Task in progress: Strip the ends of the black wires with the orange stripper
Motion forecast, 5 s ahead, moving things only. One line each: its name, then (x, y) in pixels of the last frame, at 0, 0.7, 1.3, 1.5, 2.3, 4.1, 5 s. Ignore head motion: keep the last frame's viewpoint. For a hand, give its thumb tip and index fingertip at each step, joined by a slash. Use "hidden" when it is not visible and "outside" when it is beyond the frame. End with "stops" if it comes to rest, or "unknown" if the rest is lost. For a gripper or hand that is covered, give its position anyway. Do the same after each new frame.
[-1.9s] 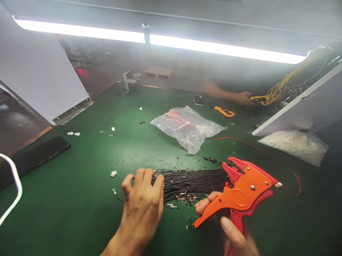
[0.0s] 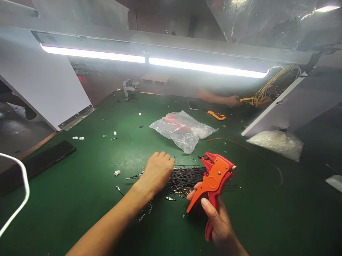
orange and red wire stripper: (213, 183) (217, 186) (235, 180) (247, 179) (220, 184) hidden (207, 199)
single black wire: hidden hidden hidden hidden hidden (138, 192) (152, 212)
left hand: (175, 172)/(173, 166) (186, 165)/(185, 170) (154, 194)/(165, 201) (144, 186)/(154, 190) (170, 151)/(166, 150) (167, 180)/(174, 183) (177, 193)/(182, 194)
right hand: (204, 197)/(196, 190) (209, 209)/(195, 195) (223, 197)/(211, 180) (232, 193)/(223, 179) (211, 207)/(200, 192) unknown

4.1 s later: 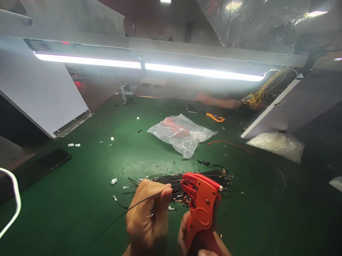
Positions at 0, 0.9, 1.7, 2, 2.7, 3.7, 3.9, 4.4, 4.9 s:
orange and red wire stripper: hidden (208, 211) hidden hidden hidden (207, 208) (206, 207) (214, 216) (211, 225)
single black wire: (134, 206) (148, 230) (168, 247) (170, 249) (190, 249) (156, 219) (142, 201) (133, 189) (128, 185)
left hand: (165, 191)/(173, 195) (176, 207)/(182, 207) (191, 222)/(191, 219) (191, 223)/(191, 219) (191, 221)/(191, 223) (177, 205)/(183, 219) (172, 196)/(178, 213) (158, 183)/(164, 199) (155, 181)/(160, 196)

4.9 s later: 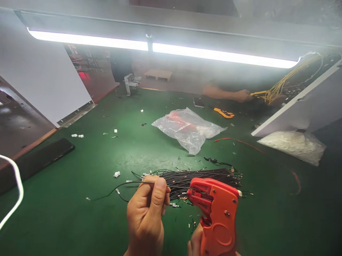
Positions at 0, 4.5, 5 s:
orange and red wire stripper: (221, 229) (229, 212) (235, 201)
single black wire: (131, 182) (142, 170) (148, 176)
left hand: (161, 179)/(166, 196) (173, 173)/(178, 180) (187, 183)/(190, 197)
right hand: (204, 230)/(193, 254) (233, 255)/(198, 214) (239, 234)/(210, 190)

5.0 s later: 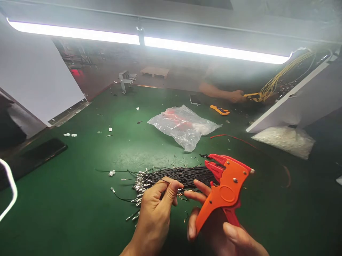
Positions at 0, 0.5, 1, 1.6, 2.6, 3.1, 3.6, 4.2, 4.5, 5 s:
orange and red wire stripper: (227, 195) (222, 197) (223, 205) (217, 203) (210, 203) (210, 205) (219, 194) (215, 196) (210, 199) (204, 200)
single black wire: (142, 174) (140, 166) (144, 170) (148, 194) hidden hidden hidden (130, 193) (155, 224) (174, 227)
left hand: (180, 179)/(184, 193) (175, 177)/(179, 193) (173, 175)/(178, 188) (185, 186)/(194, 196) unknown
right hand: (229, 227)/(203, 186) (229, 228)/(192, 195) (232, 245)/(197, 196) (220, 242)/(190, 187) (213, 243)/(185, 186) (213, 243)/(184, 185) (226, 226)/(191, 179) (221, 232)/(187, 193) (221, 240)/(190, 215) (212, 241)/(185, 214)

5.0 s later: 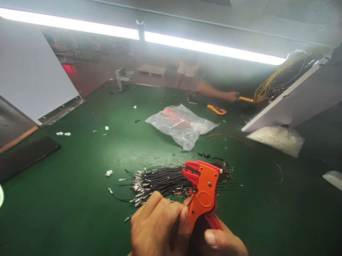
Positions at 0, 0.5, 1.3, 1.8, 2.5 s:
single black wire: (176, 228) (178, 231) (172, 235) (175, 233) (176, 235)
left hand: (178, 207)/(186, 220) (178, 211)/(183, 228) (176, 205)/(181, 227) (177, 207)/(182, 223) (177, 210)/(179, 226)
right hand: (215, 240)/(186, 213) (210, 227)/(192, 222) (211, 239)/(187, 220) (205, 235)/(189, 226) (201, 230)/(191, 233)

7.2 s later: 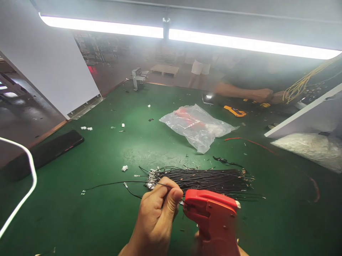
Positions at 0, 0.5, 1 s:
single black wire: (135, 182) (138, 183) (144, 189)
left hand: (182, 187)/(180, 210) (182, 190)/(182, 212) (185, 193)/(184, 210)
right hand: (221, 223)/(200, 202) (220, 234)/(202, 212) (206, 235)/(191, 221)

